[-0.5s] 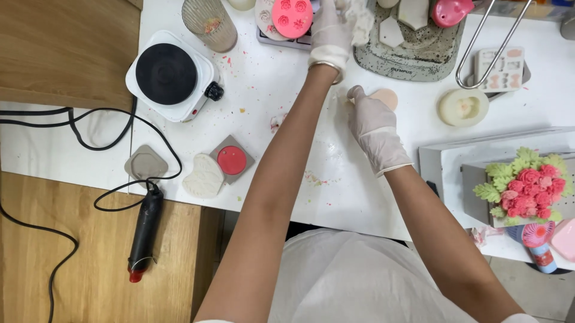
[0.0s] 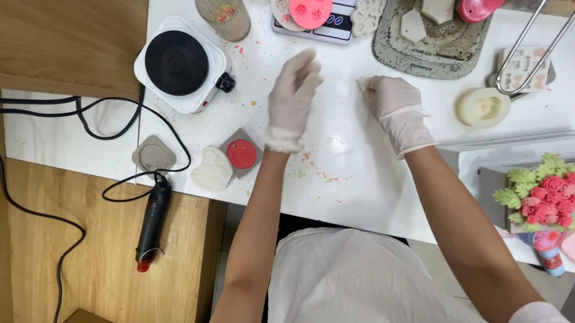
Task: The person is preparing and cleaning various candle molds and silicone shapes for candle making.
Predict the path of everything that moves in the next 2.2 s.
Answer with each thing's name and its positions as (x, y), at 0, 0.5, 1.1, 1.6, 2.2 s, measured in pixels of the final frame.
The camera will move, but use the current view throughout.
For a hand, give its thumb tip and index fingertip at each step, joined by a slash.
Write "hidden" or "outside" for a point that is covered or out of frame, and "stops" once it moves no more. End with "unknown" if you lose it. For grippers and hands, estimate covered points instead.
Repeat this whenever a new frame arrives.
crumpled pink-stained tissue: (290, 117) (290, 117) (257, 148) (201, 194) (195, 197)
small whitish wiping tissue: (364, 85) (345, 64) (317, 65) (293, 80) (265, 108)
left hand: (316, 75)/(311, 53) (246, 177)/(244, 162) (261, 155)/(258, 139) (205, 197)/(196, 186) (202, 197)/(195, 189)
right hand: (364, 93)/(364, 91) (345, 72)/(349, 69) (324, 72)/(328, 70) (293, 86)/(300, 81) (267, 98)/(276, 96)

